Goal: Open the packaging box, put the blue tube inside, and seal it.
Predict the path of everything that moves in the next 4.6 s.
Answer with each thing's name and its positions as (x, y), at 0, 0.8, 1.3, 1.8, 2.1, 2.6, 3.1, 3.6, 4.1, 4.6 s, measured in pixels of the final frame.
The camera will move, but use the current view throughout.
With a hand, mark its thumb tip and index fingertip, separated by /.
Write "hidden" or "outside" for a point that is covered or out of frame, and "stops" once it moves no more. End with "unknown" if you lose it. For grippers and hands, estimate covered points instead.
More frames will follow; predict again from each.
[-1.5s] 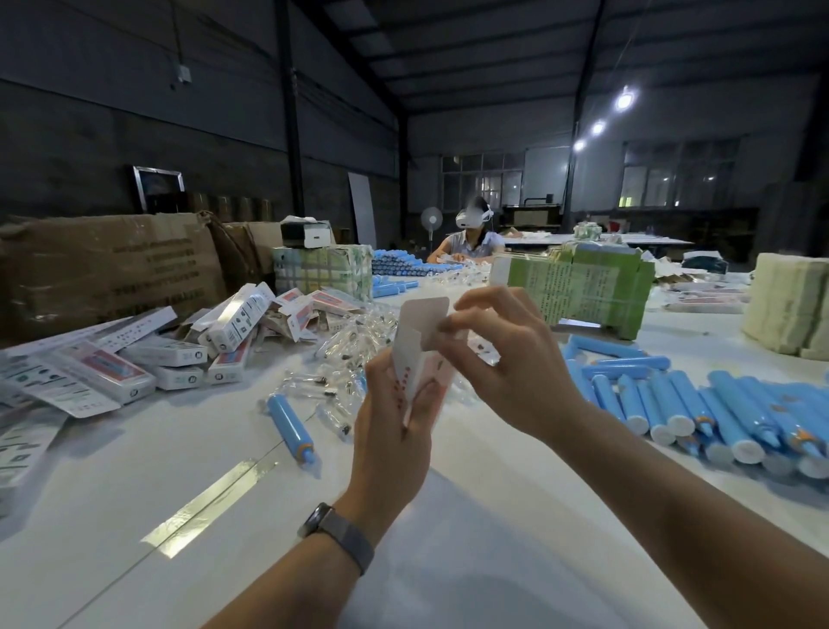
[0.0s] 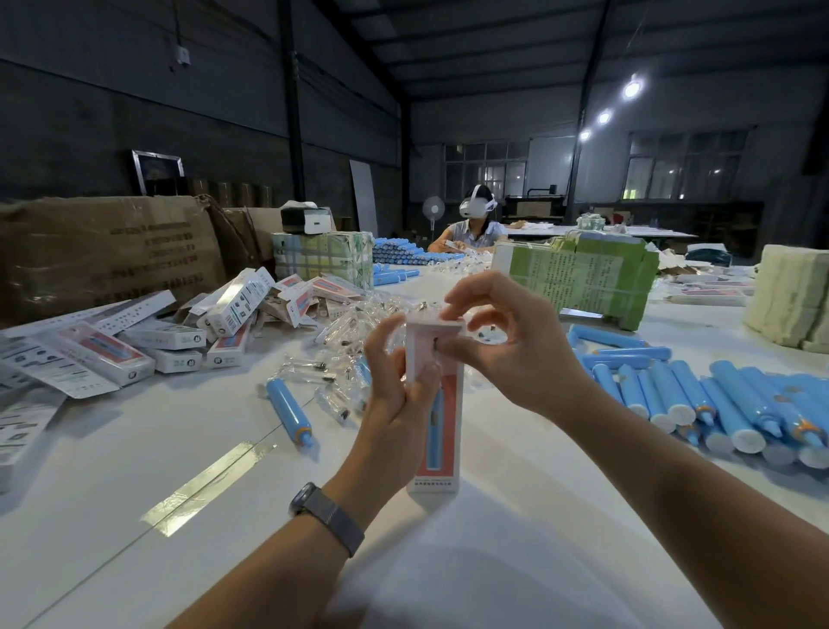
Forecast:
left hand: (433, 360)/(413, 315) (439, 360)/(433, 316) (447, 366)/(431, 307) (449, 366)/(435, 307) (452, 366)/(434, 302) (453, 367)/(439, 307) (435, 357)/(428, 316) (435, 357)/(428, 321) (420, 350)/(397, 307) unknown
right hand: (437, 344)/(447, 305) (437, 325)/(431, 319) (443, 311)/(435, 309) (441, 314)/(436, 314) (447, 315)/(440, 313) (456, 319)/(445, 321) (450, 336)/(452, 311) (447, 329)/(445, 317) (418, 389)/(430, 295) unknown

